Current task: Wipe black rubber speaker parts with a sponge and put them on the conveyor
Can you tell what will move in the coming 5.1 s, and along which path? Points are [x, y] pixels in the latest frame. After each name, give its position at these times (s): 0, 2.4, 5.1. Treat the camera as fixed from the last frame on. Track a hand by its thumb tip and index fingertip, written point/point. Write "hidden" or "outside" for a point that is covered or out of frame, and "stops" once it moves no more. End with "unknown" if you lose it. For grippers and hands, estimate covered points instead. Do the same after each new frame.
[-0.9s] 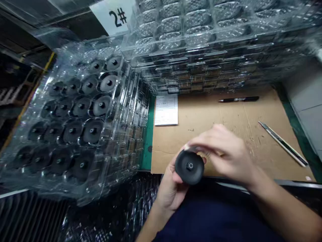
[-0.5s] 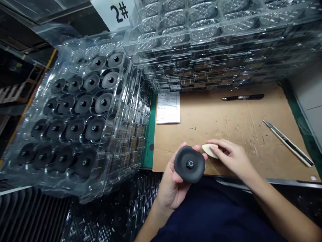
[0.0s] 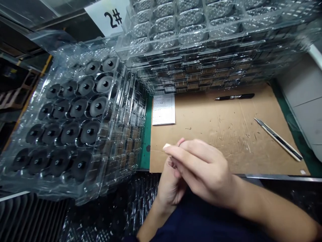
black rubber speaker part: hidden [183, 164] outside
cream wedge sponge: [167, 147] [179, 145] [203, 140]
left hand: [182, 162]/[181, 143] [172, 169]/[187, 150] outside
right hand: [185, 165]/[171, 153] [192, 145]/[181, 146] unknown

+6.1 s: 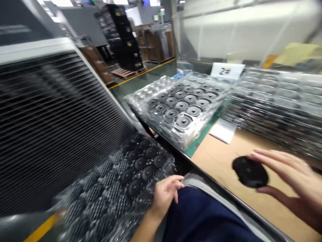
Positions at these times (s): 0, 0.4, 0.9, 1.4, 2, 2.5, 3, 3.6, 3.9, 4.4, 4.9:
black rubber speaker part: [250, 172] [275, 194] [280, 183] [268, 164] [262, 149] [262, 154] [263, 155] [266, 158] stops
left hand: [178, 180]/[182, 178] [264, 182]/[268, 178] [272, 166]/[285, 177] [261, 153]/[271, 161] [266, 156]/[257, 143] [269, 170]/[259, 146] [265, 169]/[263, 150] [267, 157]/[263, 153] [268, 156]/[266, 152] [270, 158]/[268, 153] [265, 157]/[265, 149]
right hand: [264, 181]/[261, 162] [276, 211]/[295, 184] [280, 196]/[296, 173] [272, 182]/[283, 160] [272, 167]/[271, 159] [268, 160]/[267, 153] [268, 160]/[266, 155] [270, 164]/[269, 160] [271, 164]/[270, 160] [271, 165]/[271, 164] [289, 172]/[285, 178]

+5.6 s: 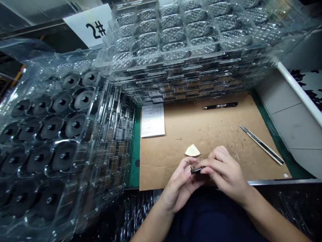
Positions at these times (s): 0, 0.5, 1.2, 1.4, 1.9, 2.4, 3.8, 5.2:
black rubber speaker part: [197, 169] [178, 175] [165, 172] [165, 178] [174, 177] [183, 189] [168, 176] hidden
cream wedge sponge: [192, 151] [190, 152] [158, 192] [147, 165] [184, 182] [162, 186] [198, 179] [176, 183]
left hand: [191, 170]/[195, 162] [167, 173]/[175, 159] [164, 179]/[165, 156] [166, 181]/[167, 156] [170, 196]/[172, 158] [178, 188]/[182, 163] [163, 201]/[161, 159] unknown
right hand: [205, 168]/[196, 166] [195, 153]/[192, 144] [166, 183]/[152, 179] [171, 181]/[156, 172] [193, 188]/[178, 180] [189, 178]/[171, 179] [200, 175]/[193, 170] [185, 187]/[168, 189]

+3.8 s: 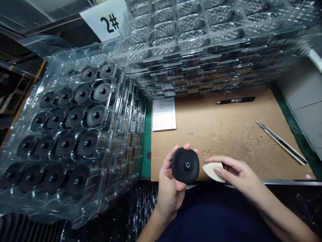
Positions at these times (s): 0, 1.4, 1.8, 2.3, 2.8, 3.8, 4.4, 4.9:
black rubber speaker part: [186, 165] hidden [197, 174] [196, 170] [194, 167] [187, 157] [193, 177] [196, 176]
cream wedge sponge: [214, 171] [201, 170] [214, 161] [200, 156] [186, 149] [172, 171] [205, 143] [225, 151]
right hand: [216, 168]/[207, 163] [206, 175]/[189, 176] [212, 160]/[205, 158] [203, 164]/[188, 160] [203, 155]/[190, 152] [195, 179]/[178, 168] [210, 142]/[201, 138] [224, 155]/[216, 146]

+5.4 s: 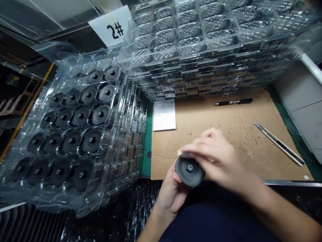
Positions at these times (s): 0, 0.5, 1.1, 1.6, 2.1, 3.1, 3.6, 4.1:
black rubber speaker part: [190, 169] [185, 169] [193, 170] [192, 166] [191, 162] [198, 173] [201, 177] hidden
cream wedge sponge: [182, 153] [202, 173] hidden [220, 160] [186, 184] [216, 163] [206, 160] [192, 159]
left hand: [177, 175]/[187, 155] [171, 174]/[183, 152] [190, 181]/[187, 151] [192, 178]/[187, 148] [190, 176]/[189, 149] [185, 179]/[197, 153] [194, 174]/[199, 164] unknown
right hand: [196, 157]/[185, 154] [208, 169]/[201, 167] [214, 171]/[198, 164] [217, 155]/[210, 148] [200, 183]/[184, 174] [213, 162]/[206, 157] [202, 169]/[188, 164] [202, 160]/[189, 157]

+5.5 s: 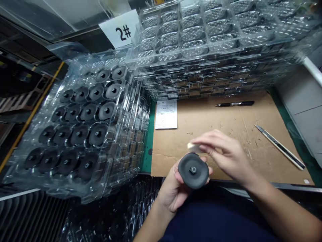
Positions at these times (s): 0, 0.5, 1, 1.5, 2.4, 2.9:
black rubber speaker part: [194, 171] [196, 174] [195, 167] [189, 169] [195, 163] [177, 155]
cream wedge sponge: [193, 146] [208, 143] [194, 146] [205, 146] [207, 148] [207, 148]
silver utility knife: [280, 147] [280, 147] [280, 147] [280, 147] [277, 146] [218, 175]
left hand: [184, 174]/[197, 154] [187, 178]/[198, 156] [185, 171]/[193, 156] [170, 167]/[191, 152] [208, 181]/[174, 146] [190, 164]/[157, 146]
right hand: [204, 146]/[192, 146] [215, 153]/[206, 143] [202, 151]/[192, 148] [209, 146]/[205, 141] [263, 136]/[262, 132] [215, 172]/[205, 161]

